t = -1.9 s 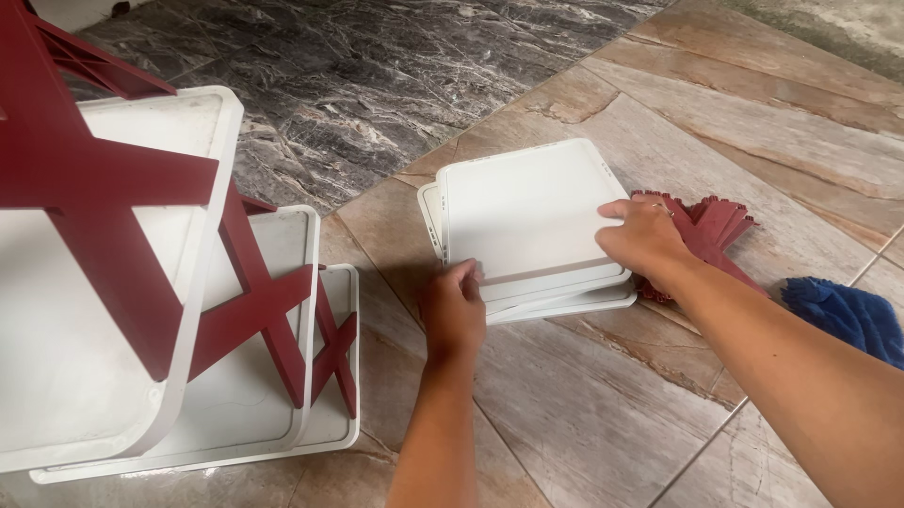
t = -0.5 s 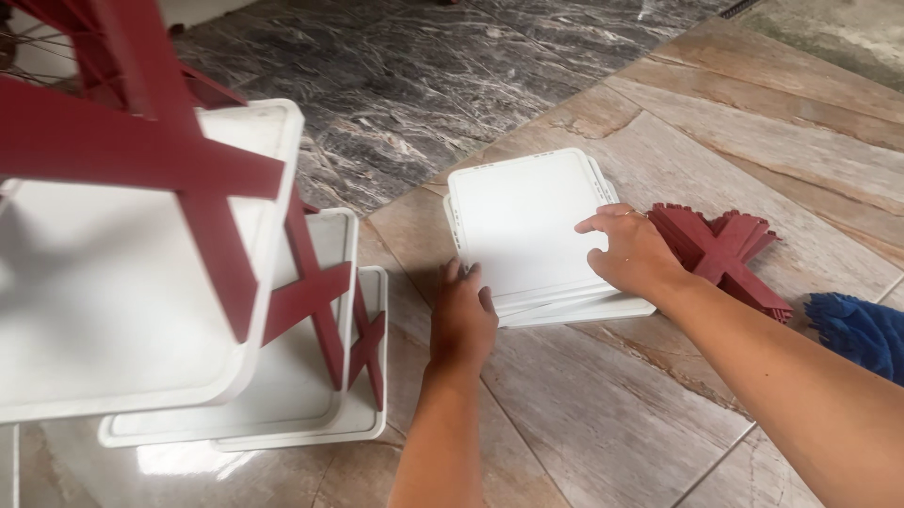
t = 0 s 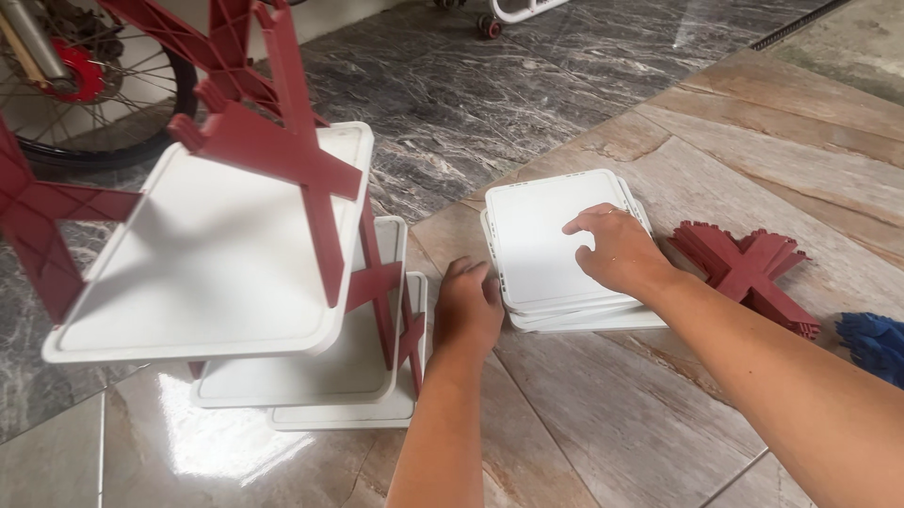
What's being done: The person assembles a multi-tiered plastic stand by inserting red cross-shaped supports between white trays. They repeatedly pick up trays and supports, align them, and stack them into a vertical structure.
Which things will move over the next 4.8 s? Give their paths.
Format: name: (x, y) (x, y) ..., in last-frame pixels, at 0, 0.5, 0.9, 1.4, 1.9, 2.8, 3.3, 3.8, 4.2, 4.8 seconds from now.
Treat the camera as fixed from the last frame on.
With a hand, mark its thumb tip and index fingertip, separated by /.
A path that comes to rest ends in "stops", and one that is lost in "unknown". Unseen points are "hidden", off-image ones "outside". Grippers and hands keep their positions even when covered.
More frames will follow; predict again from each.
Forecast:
white tiered stand with red supports: (233, 275) (233, 275) (233, 275) (233, 275) (233, 275) (294, 262) (314, 269) stops
red cross-shaped support: (299, 158) (299, 158) (299, 158) (299, 158) (299, 158) (365, 122) (395, 130) (386, 130) (390, 124) outside
left hand: (492, 281)/(486, 265) (465, 259)/(464, 246) (457, 231)/(461, 218) (378, 252)/(379, 238) (321, 241)/(320, 242) (391, 219)/(387, 194) (420, 240)/(424, 229) (424, 254)/(429, 224) (414, 253)/(431, 230) (430, 258)/(413, 212)
right hand: (585, 253)/(568, 233) (550, 234)/(532, 213) (523, 222)/(508, 205) (465, 216)/(455, 197) (432, 224)/(421, 198) (394, 206)/(393, 190) (411, 177)/(415, 193) (398, 204)/(403, 199) (401, 192)/(406, 199) (396, 103)/(412, 116)

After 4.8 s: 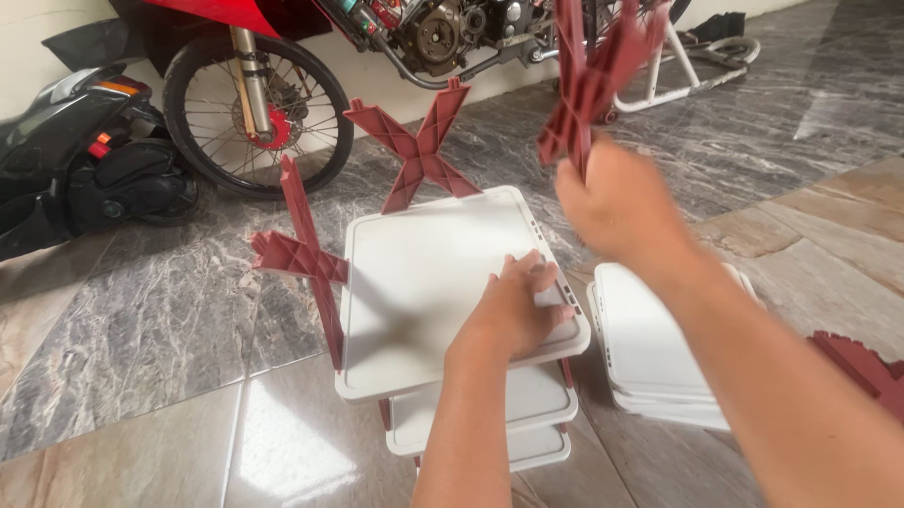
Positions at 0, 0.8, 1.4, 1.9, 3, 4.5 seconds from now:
white tiered stand with red supports: (445, 303) (445, 307) (423, 309) stops
red cross-shaped support: (583, 92) (607, 181) (725, 203) (730, 253) (857, 368) (876, 375)
left hand: (564, 312)/(548, 268) (555, 308)/(553, 265) (666, 303)/(677, 270) (742, 301)/(734, 295) (835, 418)/(809, 375) (776, 396)/(770, 353)
right hand: (568, 179)/(574, 190) (583, 232)/(600, 252) (727, 233)/(711, 251) (749, 295)/(756, 256) (888, 420)/outside (838, 360)/(829, 333)

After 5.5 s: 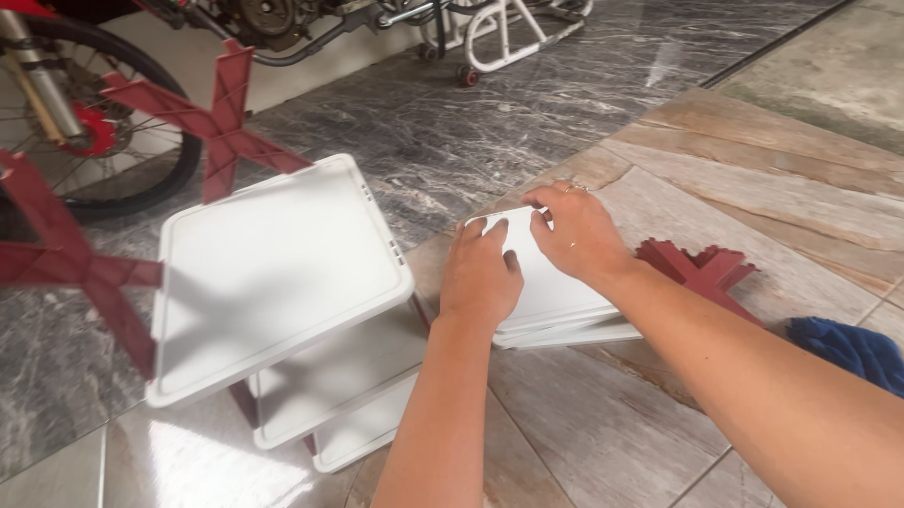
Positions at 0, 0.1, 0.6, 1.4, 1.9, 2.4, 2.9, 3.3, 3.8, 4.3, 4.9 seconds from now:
white tiered stand with red supports: (290, 303) (290, 303) (290, 303) (301, 294) (294, 281) (295, 284) (290, 291) (270, 301) (264, 319) stops
red cross-shaped support: (223, 133) (223, 133) (223, 133) (223, 133) (223, 133) (223, 133) (223, 133) (223, 133) (223, 133) (320, 171) (315, 183)
left hand: (508, 256)/(502, 221) (498, 249)/(492, 219) (417, 229)/(412, 202) (413, 285)/(387, 250) (319, 326)/(344, 280) (355, 300)/(319, 264) (299, 321)/(316, 261) (295, 347)/(273, 276) (317, 283)/(282, 266) (368, 286)/(320, 256) (318, 298)/(320, 262)
right hand: (538, 216)/(525, 201) (527, 214)/(512, 198) (485, 219)/(468, 203) (444, 238)/(431, 221) (407, 256)/(388, 220) (397, 240)/(358, 212) (376, 265)/(354, 239) (349, 284)/(337, 273) (366, 280)/(363, 284) (360, 262)/(362, 244) (342, 292)/(360, 261)

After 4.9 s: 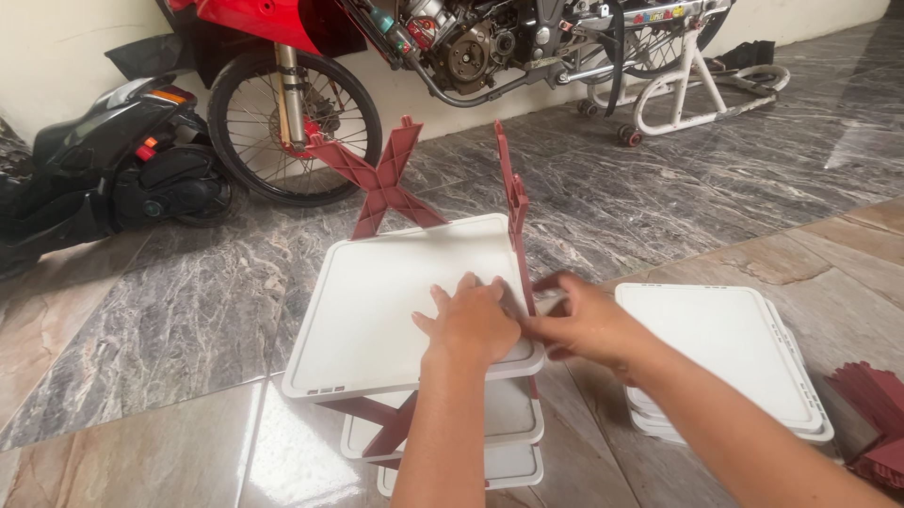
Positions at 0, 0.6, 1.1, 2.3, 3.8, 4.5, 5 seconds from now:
white tiered stand with red supports: (417, 322) (422, 320) (423, 322) (425, 321) (402, 325) (385, 326) (385, 326)
red cross-shaped support: (514, 209) (517, 203) (514, 203) (513, 200) (574, 223) (691, 237) (740, 261)
left hand: (496, 319)/(496, 283) (512, 320)/(511, 297) (515, 319)/(512, 293) (517, 316)/(517, 279) (521, 303)/(520, 269) (653, 303)/(659, 258) (696, 340)/(696, 282)
right hand: (523, 319)/(535, 291) (517, 280)/(516, 284) (519, 278)/(516, 276) (517, 256)/(511, 248) (560, 264)/(557, 268) (677, 286)/(671, 290) (739, 306)/(742, 281)

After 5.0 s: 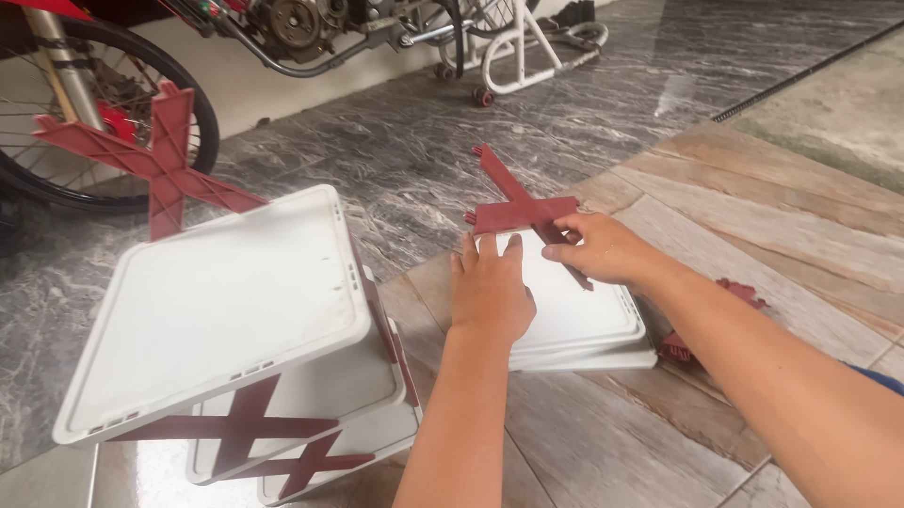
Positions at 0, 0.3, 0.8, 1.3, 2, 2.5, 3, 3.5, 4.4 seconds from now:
red cross-shaped support: (528, 212) (557, 242) (603, 259) (656, 274) (699, 325) (722, 310) (719, 314) stops
left hand: (516, 289)/(511, 236) (538, 308)/(538, 260) (566, 327)/(570, 279) (613, 343)/(622, 287) (650, 378)/(642, 332) (664, 382)/(670, 336) (641, 372)/(646, 330) (596, 371)/(597, 325) (537, 344)/(533, 299)
right hand: (546, 252)/(552, 229) (577, 278)/(581, 257) (627, 291)/(636, 263) (686, 302)/(695, 272) (726, 347)/(740, 325) (697, 311)/(711, 324) (703, 311)/(712, 315) (652, 311)/(656, 307) (584, 287)/(582, 280)

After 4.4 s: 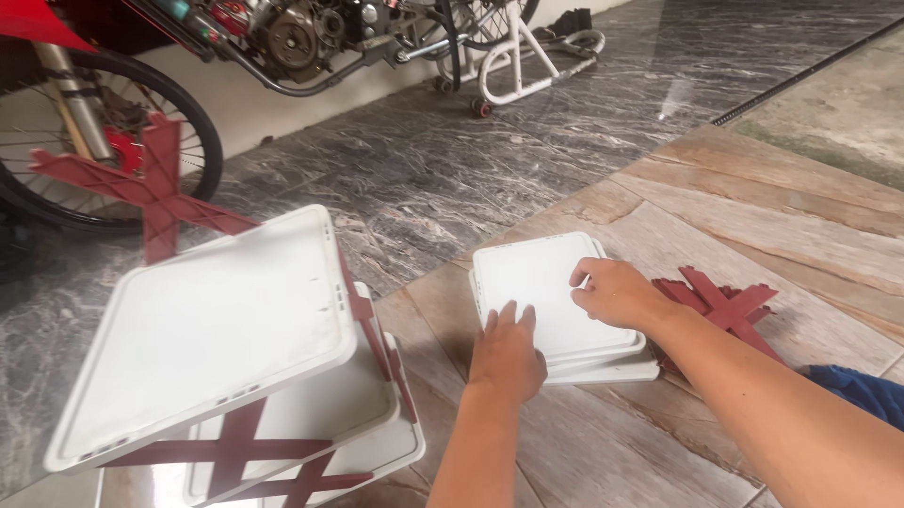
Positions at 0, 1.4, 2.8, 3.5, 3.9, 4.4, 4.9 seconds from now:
white tiered stand with red supports: (226, 353) (246, 341) (302, 306) (286, 311) (285, 311) (279, 317) (281, 319)
left hand: (531, 354)/(527, 308) (356, 292)/(315, 259) (336, 320)/(333, 276) (314, 329)/(316, 288) (331, 283)/(310, 273) (309, 303)/(293, 292) (320, 295)/(316, 291)
right hand: (577, 294)/(577, 288) (453, 293)/(451, 287) (407, 269)/(395, 235) (374, 289)/(370, 283) (378, 267)/(377, 263) (355, 310)/(372, 302) (360, 285)/(369, 290)

